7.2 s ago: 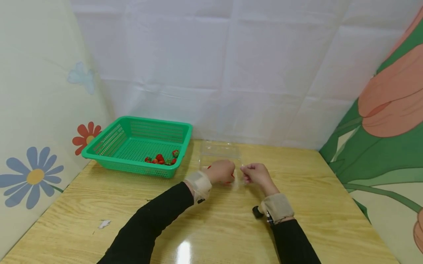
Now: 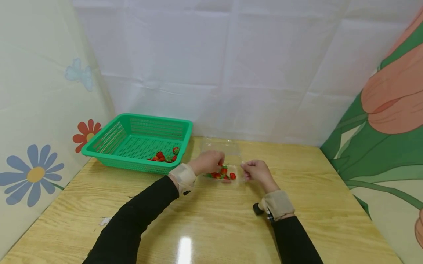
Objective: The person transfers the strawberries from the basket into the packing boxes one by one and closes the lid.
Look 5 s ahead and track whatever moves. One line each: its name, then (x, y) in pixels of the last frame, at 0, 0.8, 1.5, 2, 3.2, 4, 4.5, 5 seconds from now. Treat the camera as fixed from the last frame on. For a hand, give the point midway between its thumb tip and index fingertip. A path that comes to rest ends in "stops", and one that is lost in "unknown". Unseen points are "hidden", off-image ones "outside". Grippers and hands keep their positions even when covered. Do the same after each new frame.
left hand: (229, 167) (229, 170) (228, 164) (212, 152) (162, 155) (161, 161) (159, 163) (157, 159)

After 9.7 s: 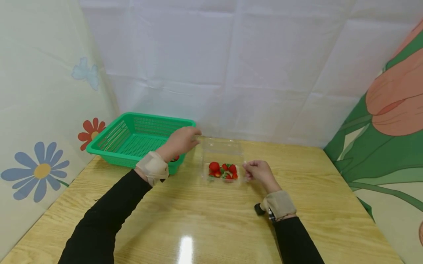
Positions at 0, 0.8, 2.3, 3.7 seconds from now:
left hand: (209, 139) (166, 150) (159, 162) unknown

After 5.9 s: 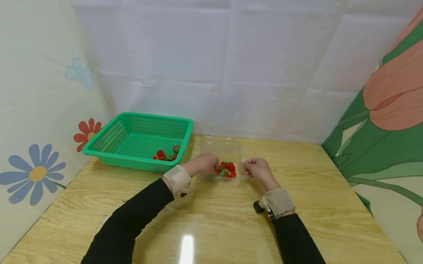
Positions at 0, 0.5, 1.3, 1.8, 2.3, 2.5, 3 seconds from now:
left hand: (222, 173) (221, 173) (221, 173) (223, 170) (208, 151) (197, 148) unknown

